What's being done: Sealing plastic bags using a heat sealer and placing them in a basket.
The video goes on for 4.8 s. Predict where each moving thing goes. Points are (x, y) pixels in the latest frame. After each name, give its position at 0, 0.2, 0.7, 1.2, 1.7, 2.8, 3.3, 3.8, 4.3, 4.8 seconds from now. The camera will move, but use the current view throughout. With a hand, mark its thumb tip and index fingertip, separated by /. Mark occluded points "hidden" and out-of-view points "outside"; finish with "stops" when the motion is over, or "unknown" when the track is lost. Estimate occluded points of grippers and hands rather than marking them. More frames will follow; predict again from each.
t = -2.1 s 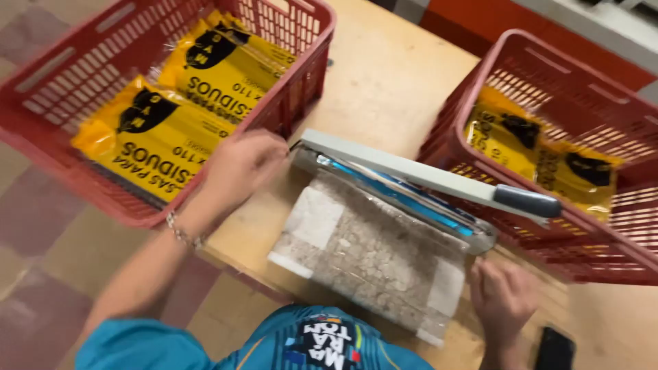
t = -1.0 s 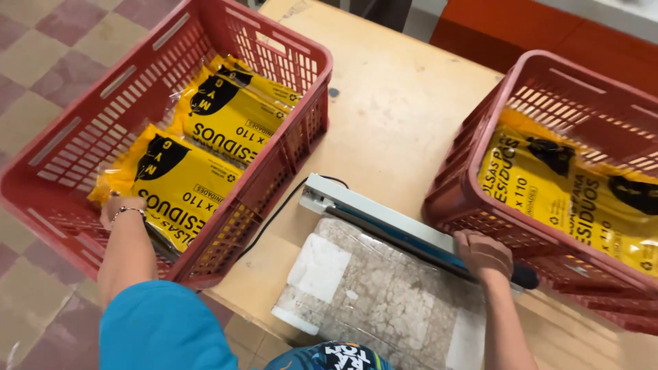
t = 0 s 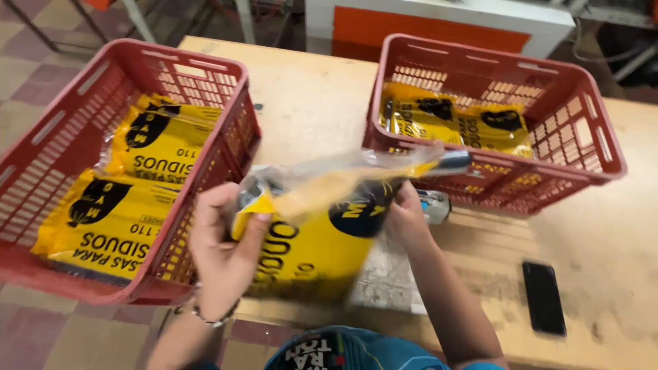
heat sealer lever arm with black grip: (375, 162) (375, 162) (375, 162) (375, 162) (375, 162) (375, 162) (345, 178) (343, 178) stops
yellow pack of waste bags: (319, 231) (346, 251) (352, 263) (351, 253) (351, 254) (351, 248) (350, 255) (348, 255) (344, 249) (346, 250)
left hand: (263, 211)/(242, 198) (304, 221)/(296, 207) (307, 202)/(305, 202) (390, 270)/(394, 242) (385, 275)/(392, 243) (304, 205)/(304, 200) (304, 202)/(301, 198) (307, 210)/(302, 216) (317, 208)/(306, 219) (318, 211)/(306, 219)
right hand: (380, 194)/(380, 176) (397, 226)/(399, 219) (405, 207)/(407, 206) (405, 195)/(408, 188) (413, 177)/(426, 168) (388, 182)/(391, 187) (374, 168)/(380, 181) stops

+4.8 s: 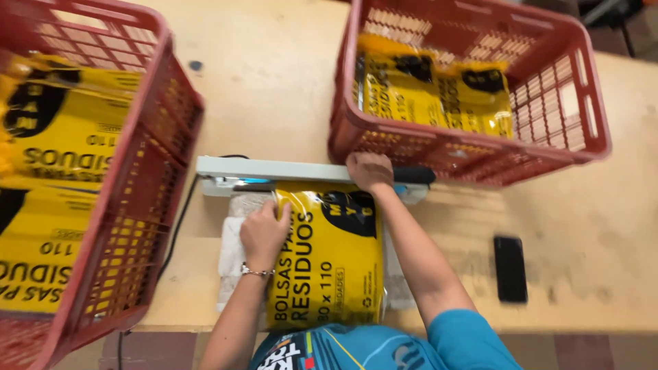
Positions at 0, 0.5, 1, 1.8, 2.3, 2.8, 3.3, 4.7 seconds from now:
heat sealer lever arm with black grip: (314, 171) (314, 172) (324, 173) (334, 160) stops
yellow pack of waste bags: (327, 255) (323, 258) (318, 248) (333, 249) (367, 251) (555, 163) outside (475, 102)
yellow pack of waste bags: (64, 132) (64, 132) (64, 132) (64, 132) (64, 132) (64, 132) (64, 132) (114, 138)
left hand: (289, 206)/(276, 215) (298, 211)/(275, 216) (303, 217)/(277, 215) (331, 245)/(322, 240) (344, 224)/(340, 230) (313, 264)/(314, 268) (272, 355)/(277, 361) (101, 121)/(91, 105)
right hand: (349, 156)/(354, 167) (351, 154)/(355, 170) (355, 156)/(353, 161) (381, 253)/(386, 250) (423, 264)/(430, 262) (650, 218)/outside outside (322, 249)/(320, 251)

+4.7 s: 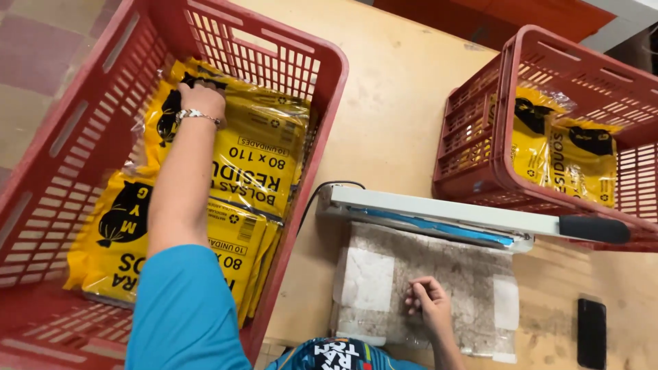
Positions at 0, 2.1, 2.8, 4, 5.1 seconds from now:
yellow pack of waste bags: (234, 144) outside (456, 309) (428, 314) (419, 293)
yellow pack of waste bags: hidden hidden (454, 291) (523, 324) (530, 319)
left hand: (225, 126)/(216, 108) (582, 331)/(573, 331) (436, 305)/(401, 292) (395, 265)/(377, 253) (373, 219)/(370, 215)
right hand: (416, 285)/(413, 286) outside/(574, 318) (465, 311)/(479, 292) (526, 284)/(537, 278) (473, 225)/(479, 223)

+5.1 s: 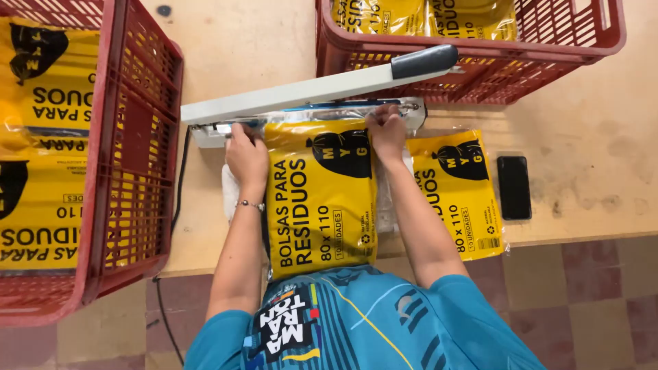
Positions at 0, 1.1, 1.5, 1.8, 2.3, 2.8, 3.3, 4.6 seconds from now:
heat sealer lever arm with black grip: (319, 88) (310, 97) (301, 111) (303, 111) (302, 110) (300, 109) (301, 112) (312, 96)
left hand: (255, 138)/(250, 135) (252, 131)/(243, 133) (252, 133)/(243, 135) (273, 173)/(254, 167) (273, 173)/(260, 175) (276, 171)/(262, 175) (281, 178)/(261, 184) (284, 184)/(278, 185)
right hand: (368, 117)/(374, 113) (304, 76)/(317, 87) (309, 88)/(323, 107) (303, 96)/(319, 108) (302, 100)/(316, 104) (300, 100)/(315, 103) (300, 101)/(313, 102) (364, 164)/(377, 143)

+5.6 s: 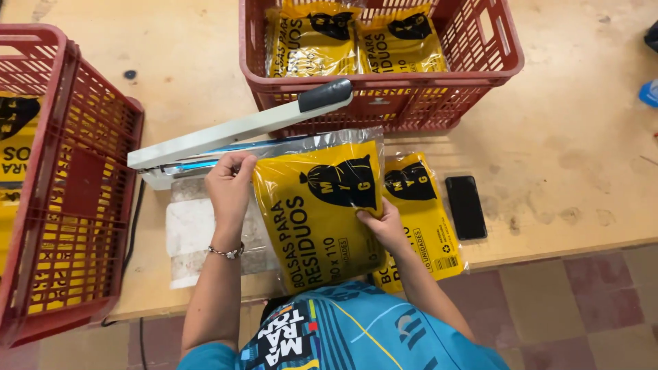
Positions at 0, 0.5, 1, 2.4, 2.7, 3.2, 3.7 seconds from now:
yellow pack of waste bags: (321, 214) (400, 129) outside (376, 45) stops
yellow pack of waste bags: (416, 221) (416, 221) (416, 221) (316, 216) (277, 224) stops
left hand: (252, 157)/(253, 155) (231, 179)/(229, 175) (203, 210)/(204, 208) (259, 211)/(252, 191) (221, 190)/(220, 190) (209, 174)/(206, 180) (205, 171)/(205, 177)
right hand: (355, 214)/(362, 203) (447, 138)/(454, 121) outside (343, 195)/(358, 177) (310, 165)/(317, 162) (311, 150)/(315, 146) (241, 117)/(261, 126)

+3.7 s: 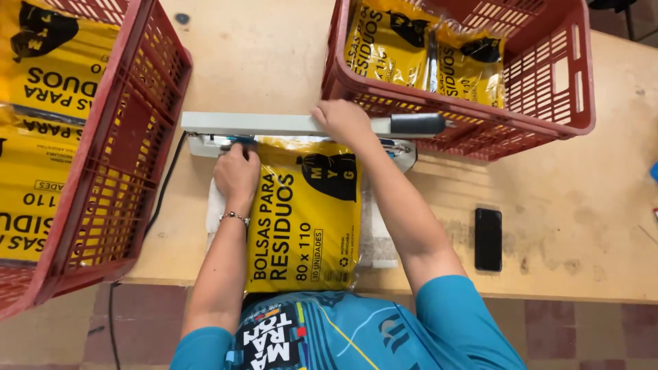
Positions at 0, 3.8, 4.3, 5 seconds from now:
heat sealer lever arm with black grip: (311, 124) (338, 128) stops
yellow pack of waste bags: (305, 216) (559, 104) (481, 90) (481, 90)
yellow pack of waste bags: (33, 197) (299, 292) (306, 239) (323, 223)
left hand: (249, 150)/(245, 155) (245, 271)/(258, 274) (313, 237)/(332, 226) (279, 179)/(270, 182)
right hand: (313, 108)/(325, 120) outside/(657, 102) (328, 256)/(318, 220) (348, 182)/(353, 176)

